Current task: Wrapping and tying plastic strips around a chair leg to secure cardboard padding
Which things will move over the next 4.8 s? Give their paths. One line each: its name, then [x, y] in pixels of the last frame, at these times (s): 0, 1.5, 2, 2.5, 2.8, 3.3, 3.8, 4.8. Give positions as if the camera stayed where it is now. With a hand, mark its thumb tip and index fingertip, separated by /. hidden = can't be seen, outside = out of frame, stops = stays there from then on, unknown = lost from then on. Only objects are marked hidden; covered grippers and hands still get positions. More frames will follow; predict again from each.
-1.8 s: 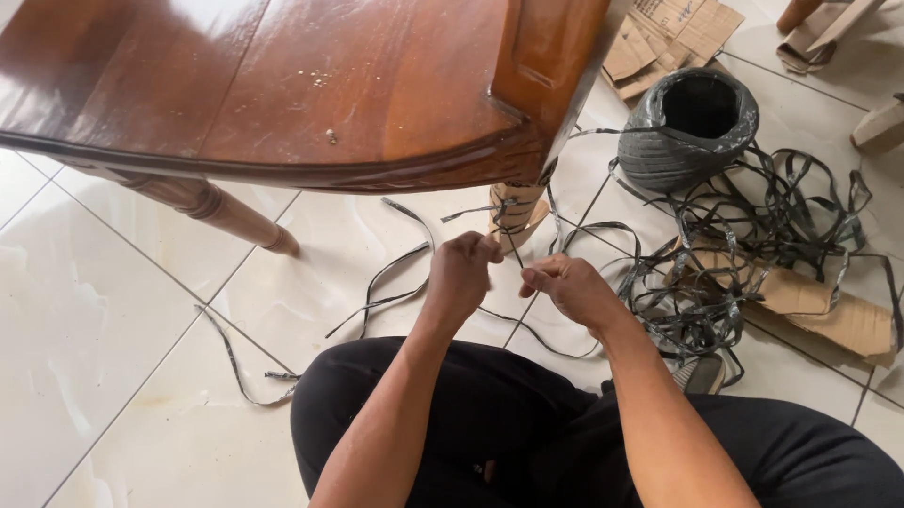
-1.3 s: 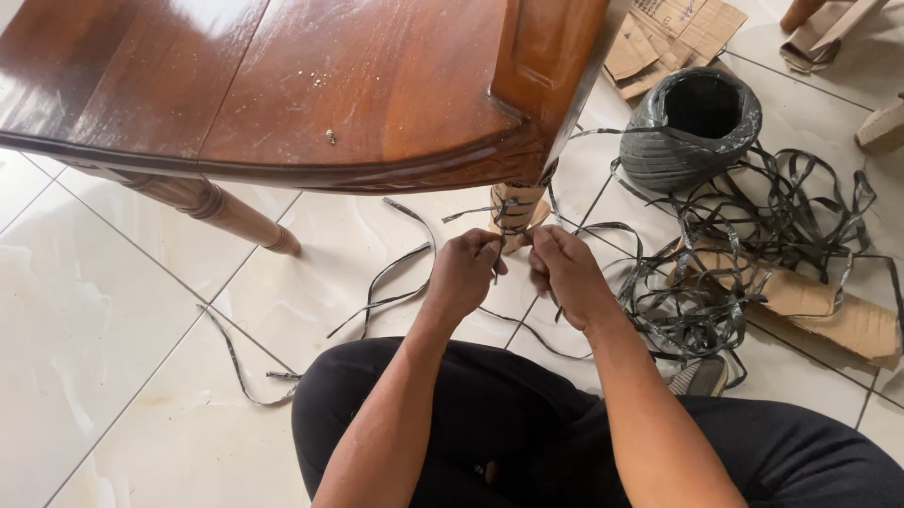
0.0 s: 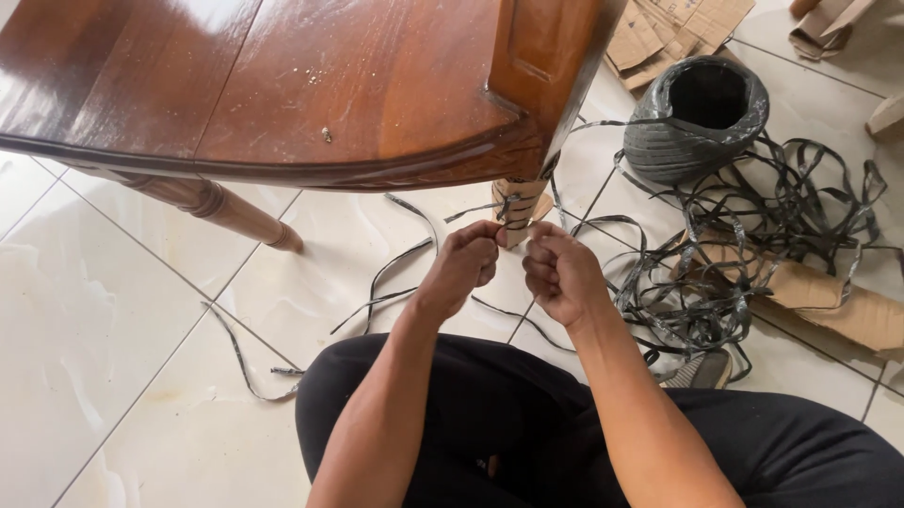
left hand: [494, 248]/[508, 240] [498, 238]/[500, 233] [493, 242]/[484, 217] [500, 245]/[490, 209] [497, 245]/[498, 210] [503, 247]/[497, 213] [500, 245]/[488, 212] [499, 240]/[495, 210]
right hand: [537, 239]/[536, 233] [523, 256]/[500, 231] [519, 244]/[508, 229] [506, 246]/[506, 239] [505, 235]/[510, 236] [519, 239]/[516, 239] [528, 233]/[519, 234] [510, 243]/[528, 213]

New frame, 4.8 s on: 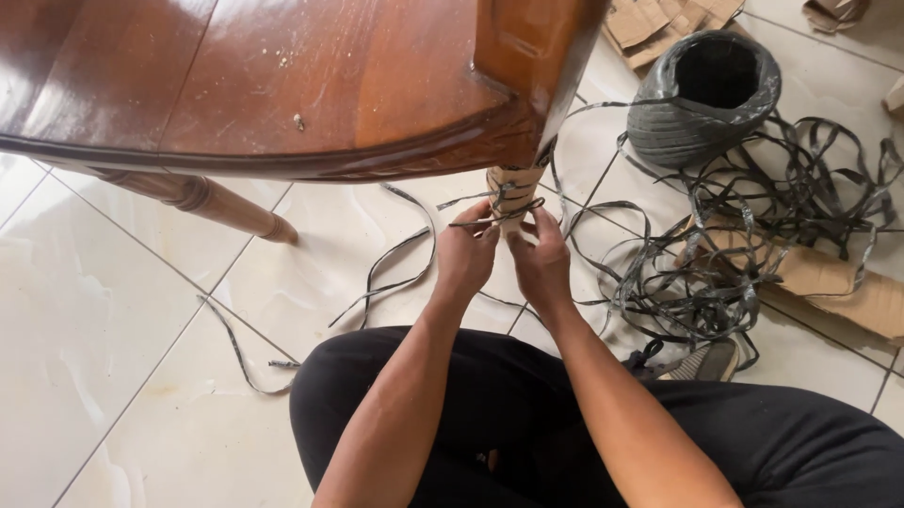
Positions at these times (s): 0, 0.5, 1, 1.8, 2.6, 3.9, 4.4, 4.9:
black plastic strip: [516, 305] [516, 305] [508, 305] [575, 244] [550, 249] [504, 227] [505, 224] [516, 264]
left hand: [497, 228]/[493, 197] [502, 212]/[499, 201] [498, 270]/[505, 261] [512, 238]/[506, 257] [492, 230]/[492, 229] [485, 213]/[495, 221] [487, 192]/[492, 203] [510, 247]/[514, 253]
right hand: [508, 231]/[527, 199] [495, 222]/[505, 211] [524, 318]/[542, 301] [661, 226]/[671, 258] [660, 201]/[650, 200] [511, 206]/[515, 223] [517, 195]/[519, 220] [522, 244]/[524, 256]

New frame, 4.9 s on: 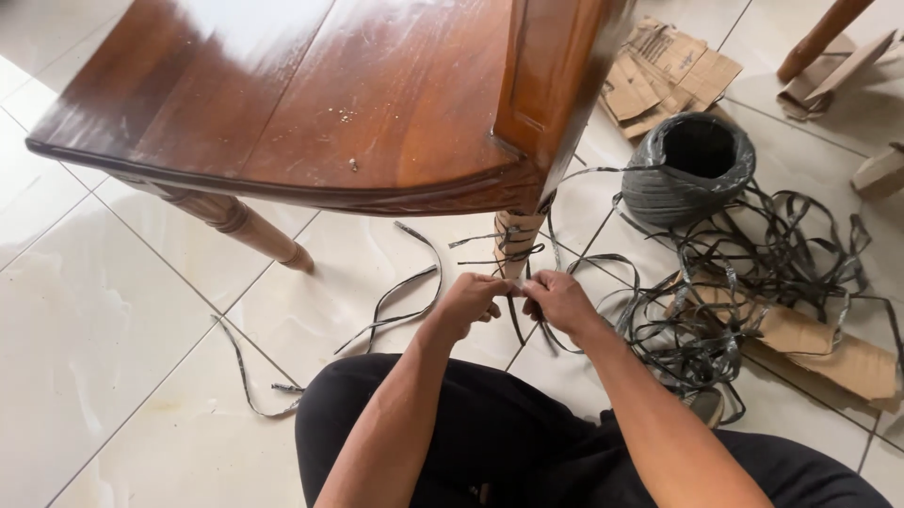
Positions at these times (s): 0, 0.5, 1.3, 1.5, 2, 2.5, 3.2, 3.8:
black plastic strip: [516, 299] [518, 302] [520, 296] [520, 288] [502, 291] [503, 292] [482, 294] [471, 248]
long black plastic strip: [381, 301] [381, 301] [381, 301] [381, 301] [381, 301] [418, 280] [451, 287] [509, 294]
curved black plastic strip: [438, 292] [438, 292] [438, 292] [438, 292] [454, 281] [454, 268] stops
left hand: [511, 284]/[514, 291] [517, 286]/[522, 296] [523, 282]/[519, 292] [437, 273]/[437, 277] [466, 285]/[463, 291] [405, 285]/[402, 286] [458, 269]/[455, 273] [518, 289]/[518, 294]
right hand: [522, 282]/[523, 294] [530, 316]/[526, 309] [519, 306]/[526, 317] [526, 302]/[529, 313] [512, 309]/[516, 321] [515, 310]/[515, 321] [503, 320]/[502, 333] [558, 259]/[532, 266]

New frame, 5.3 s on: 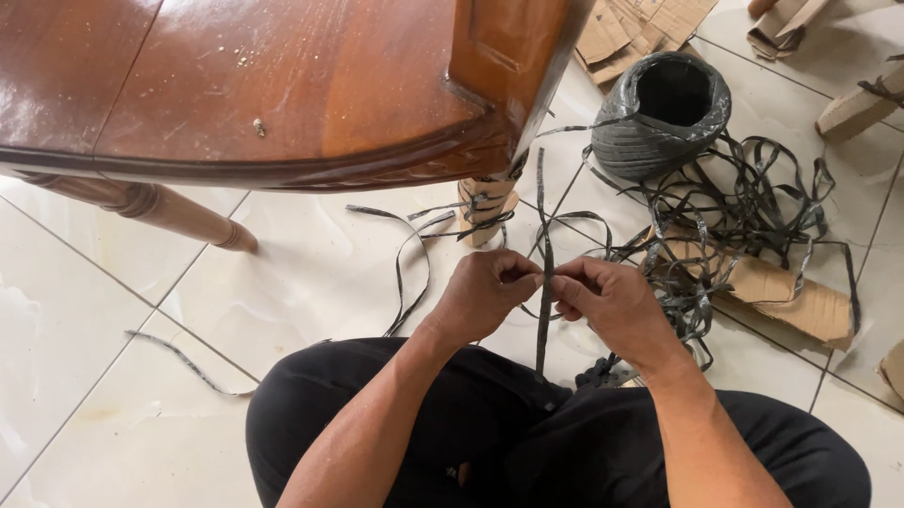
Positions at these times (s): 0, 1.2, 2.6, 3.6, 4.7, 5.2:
long black plastic strip: [547, 279] [552, 285] [573, 282] [508, 246] stops
left hand: [537, 277]/[540, 274] [542, 277]/[544, 279] [574, 321]/[580, 250] [467, 233]/[460, 231] [409, 239]/[413, 241] [425, 195]/[432, 196]
right hand: [553, 279]/[547, 284] [559, 285]/[554, 289] [567, 293]/[551, 297] [482, 189]/[481, 195] [484, 164]/[482, 163] [482, 172]/[480, 168]

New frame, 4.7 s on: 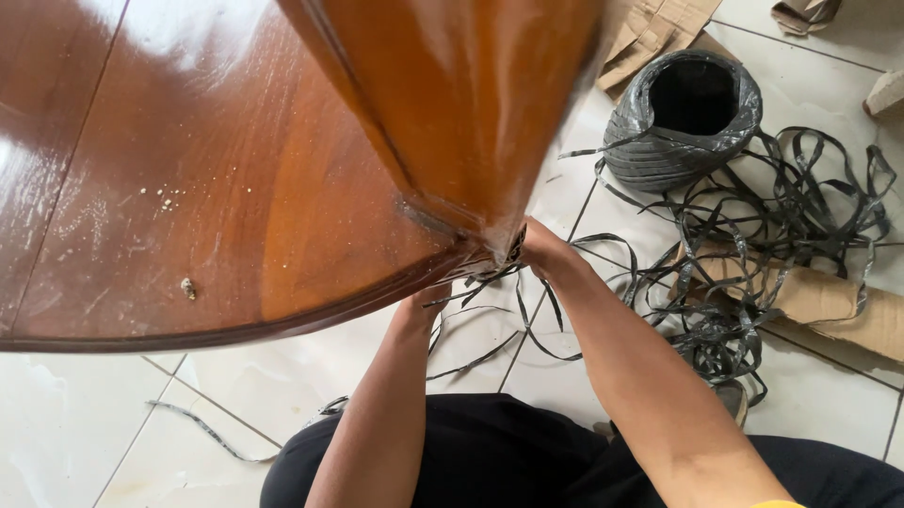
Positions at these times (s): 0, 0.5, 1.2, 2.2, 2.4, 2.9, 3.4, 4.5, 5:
long black plastic strip: [518, 289] [518, 291] [513, 279] [510, 318] [504, 335] [500, 338] [496, 318] [499, 309] [482, 298]
left hand: [415, 283]/[420, 283] [427, 235]/[434, 235] [393, 255]/[397, 251] [490, 322]/[496, 328] [500, 329]/[502, 333] [507, 316]/[516, 329] [508, 330]/[502, 334] [493, 302]/[497, 313] [497, 305]/[495, 305]
right hand: [482, 208]/[480, 206] [481, 217]/[478, 211] [533, 282]/[523, 296] [516, 346]/[514, 364] [497, 354]/[499, 370] [484, 355]/[493, 374] [491, 311]/[495, 315] [499, 308]/[501, 298] [489, 303]/[486, 296]

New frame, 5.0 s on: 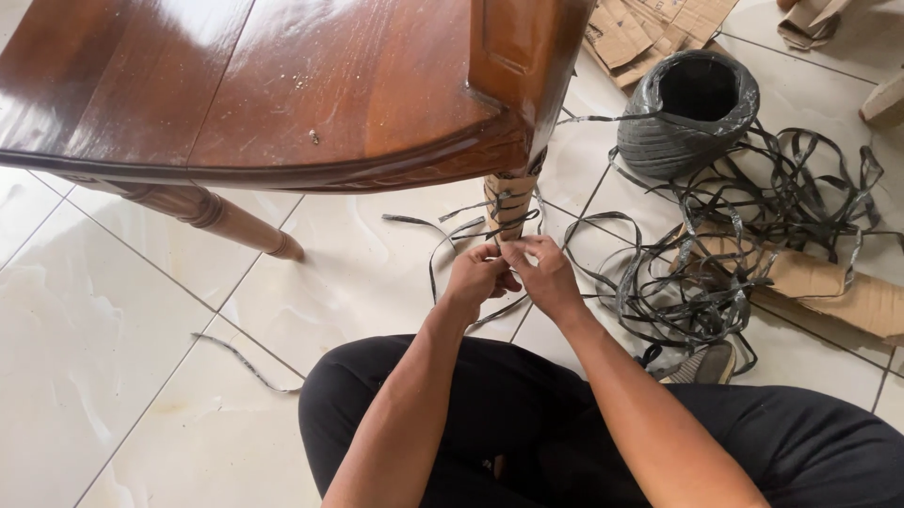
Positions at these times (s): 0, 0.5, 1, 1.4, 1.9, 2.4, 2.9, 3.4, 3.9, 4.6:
long black plastic strip: [501, 247] [519, 256] [516, 255] [516, 257] [515, 260] [502, 247] [514, 254] [515, 240] [513, 238] [504, 247]
left hand: [513, 255]/[512, 256] [506, 255]/[508, 262] [510, 253]/[509, 260] [511, 255]/[509, 262] [511, 257]/[508, 261] [509, 260]/[514, 258] [512, 264]/[511, 273] [484, 252]/[488, 261] [475, 224]/[472, 225] [482, 231]/[481, 235]
right hand: [507, 248]/[505, 246] [543, 251]/[543, 255] [503, 257]/[506, 253] [503, 255]/[506, 253] [507, 262]/[508, 261] [501, 243]/[505, 244] [545, 227]/[539, 233] [562, 223]/[559, 226] [567, 213]/[560, 220] [510, 243]/[526, 246]

